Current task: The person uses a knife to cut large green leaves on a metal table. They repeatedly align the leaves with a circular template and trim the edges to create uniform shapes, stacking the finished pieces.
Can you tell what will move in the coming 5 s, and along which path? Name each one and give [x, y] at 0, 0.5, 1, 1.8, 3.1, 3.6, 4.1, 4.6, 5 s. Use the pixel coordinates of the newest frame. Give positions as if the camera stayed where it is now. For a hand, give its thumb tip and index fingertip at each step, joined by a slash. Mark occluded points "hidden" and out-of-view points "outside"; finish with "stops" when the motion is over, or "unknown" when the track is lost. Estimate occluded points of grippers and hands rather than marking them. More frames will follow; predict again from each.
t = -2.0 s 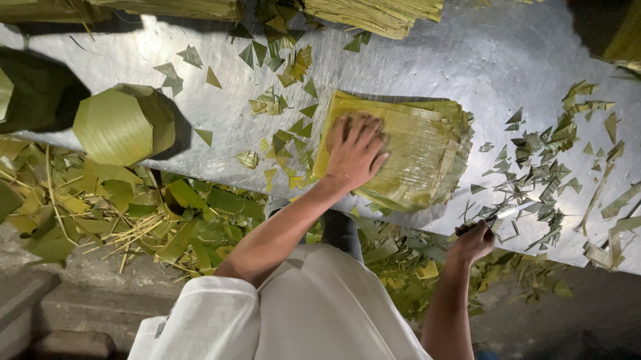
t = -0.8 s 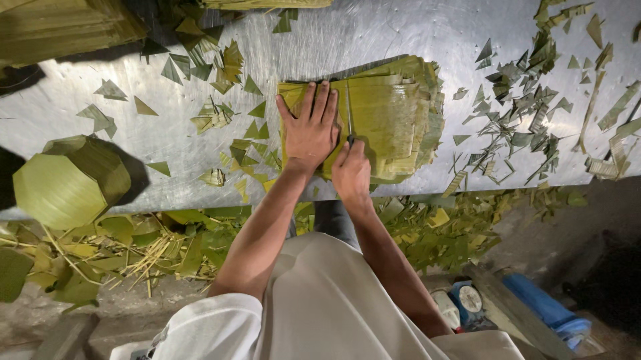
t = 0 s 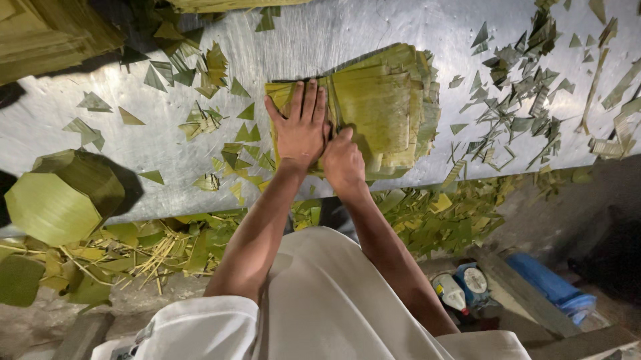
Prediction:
black-handled knife: [335, 115] [337, 143] [349, 180] [328, 115] [333, 121] [331, 201] [340, 143] [328, 120] [337, 205]
right hand: [331, 141]/[344, 140] [335, 177]/[349, 167] [345, 208]/[351, 202] [330, 136]/[344, 133] [329, 149]/[342, 145] [329, 219]/[335, 215] [344, 171]/[350, 167] [331, 157]/[341, 146] [338, 228]/[343, 229]

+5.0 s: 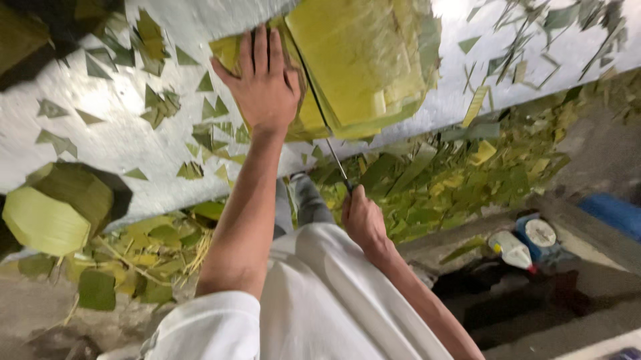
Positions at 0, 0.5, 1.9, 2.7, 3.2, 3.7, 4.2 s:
black-handled knife: [340, 168] [299, 55] [316, 158] [333, 163] [453, 111] [475, 73] [475, 73]
round wooden template: [273, 85] [273, 85] [282, 91] [285, 116] [340, 60] [331, 75] [361, 83]
stack of green banana leaf sheets: [329, 68] [329, 68] [340, 77] [349, 81] [374, 52] [367, 58] [385, 58]
left hand: [284, 66]/[273, 35] [287, 72]/[271, 35] [277, 89]/[268, 38] [280, 108]/[275, 68] [339, 60]/outside [334, 74]/[310, 2] [360, 60]/[329, 21]
right hand: [346, 193]/[354, 193] [306, 88]/[320, 87] [310, 164]/[309, 162] [322, 176]/[320, 170] [422, 138]/[423, 132] [363, 125]/[349, 121] [372, 106]/[365, 100]

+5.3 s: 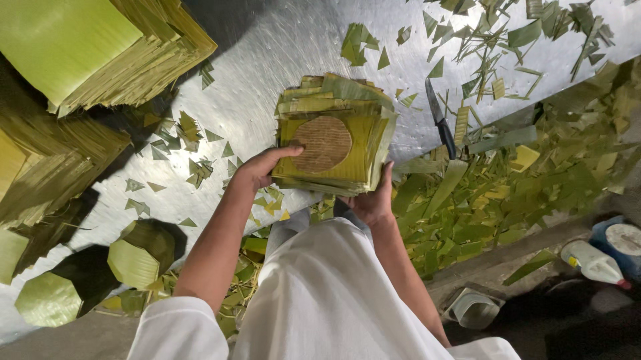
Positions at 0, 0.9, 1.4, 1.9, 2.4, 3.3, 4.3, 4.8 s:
black-handled knife: [440, 119] [440, 119] [440, 119] [440, 119] [440, 119] [438, 105] [339, 115] [320, 107]
round wooden template: [322, 143] [329, 158] [322, 153] [342, 163] [323, 125] [303, 121] [296, 133] [296, 133]
stack of green banana leaf sheets: [334, 135] [318, 115] [319, 113] [320, 112] [335, 94] [311, 115] stops
left hand: [300, 152]/[297, 154] [275, 127]/[278, 104] [278, 137]/[282, 125] [265, 125]/[280, 105] [292, 133]/[284, 113] [310, 116]/[299, 94] stops
right hand: [392, 164]/[354, 159] [348, 141]/[348, 120] [347, 133]/[345, 113] [351, 132]/[348, 114] [337, 151]/[339, 139] [434, 128]/[453, 117] [347, 133]/[349, 121] [319, 124]/[335, 123]

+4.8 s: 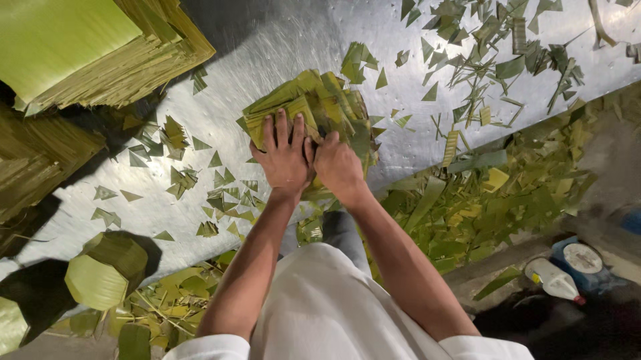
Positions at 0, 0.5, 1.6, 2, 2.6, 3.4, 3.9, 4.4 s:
black-handled knife: [320, 128] [336, 173] [334, 191] [337, 145] [330, 172] [330, 162] [398, 153] [332, 130]
bunch of banana leaf offcuts: hidden [351, 134] [351, 134] [351, 134] [351, 134] [343, 125] [426, 125] hidden
left hand: [307, 138]/[299, 114] [308, 140]/[302, 118] [302, 140]/[297, 118] [304, 141]/[299, 118] [302, 141]/[297, 118] [300, 141]/[294, 118] [298, 139]/[293, 116] [299, 138]/[287, 125]
right hand: [316, 145]/[332, 145] [336, 206]/[340, 200] [334, 217]/[340, 211] [333, 173]/[340, 169] [330, 205]/[336, 192] [324, 186]/[331, 182] [386, 176]/[384, 180] [334, 147]/[338, 136]

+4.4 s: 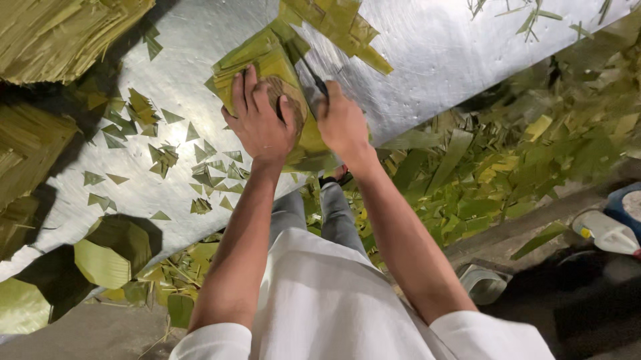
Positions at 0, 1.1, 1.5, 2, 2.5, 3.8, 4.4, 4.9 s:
black-handled knife: [317, 80] [381, 154] [361, 139] [362, 139] [359, 136] [344, 120] [361, 122] [364, 127]
round wooden template: [272, 112] [290, 125] [290, 128] [277, 131] [283, 130] [229, 134] [222, 120] [237, 126]
stack of green banana leaf sheets: [273, 100] [275, 139] [285, 126] [292, 115] [298, 114] [230, 121] [228, 115] [240, 117]
left hand: [282, 95]/[264, 82] [274, 114]/[291, 80] [299, 110]/[317, 92] [292, 122]/[305, 110] [304, 121]/[309, 116] [238, 145]/[216, 82] [264, 137]/[223, 67] [268, 140]/[229, 73]
right hand: [326, 100]/[330, 86] [394, 160]/[396, 158] [372, 144]/[372, 139] [378, 146]/[376, 141] [365, 142]/[364, 136] [356, 143]/[357, 134] [368, 140]/[370, 133] [367, 137]/[371, 126]

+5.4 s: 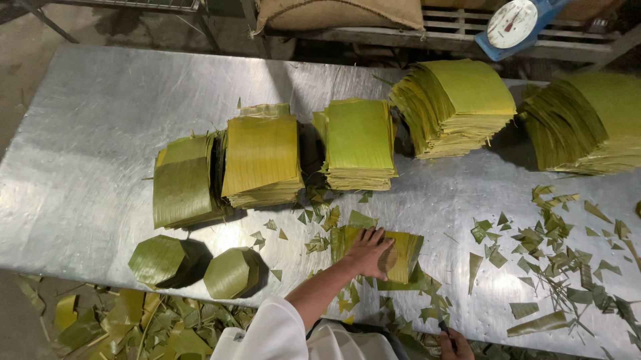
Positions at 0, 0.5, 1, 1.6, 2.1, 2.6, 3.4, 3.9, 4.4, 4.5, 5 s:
black-handled knife: [443, 324] [447, 323] [412, 284] [408, 280] [409, 276] [409, 275] [394, 286] [390, 317] [405, 278] [405, 277] [398, 268]
left hand: [384, 284]/[392, 238] [391, 251]/[386, 232] [397, 258]/[394, 238] [398, 255]/[394, 235] [399, 256]/[396, 236] [400, 255]/[396, 236] [398, 261]/[395, 246] [398, 255]/[395, 238] stops
right hand: [442, 326]/[446, 321] [446, 335]/[446, 335] [410, 298]/[412, 298] [407, 293]/[410, 293] [405, 290]/[409, 292] [405, 289]/[410, 291] [393, 297]/[393, 302] [386, 336]/[390, 334] [403, 298]/[409, 292] [402, 295]/[407, 293] [392, 286]/[399, 287]

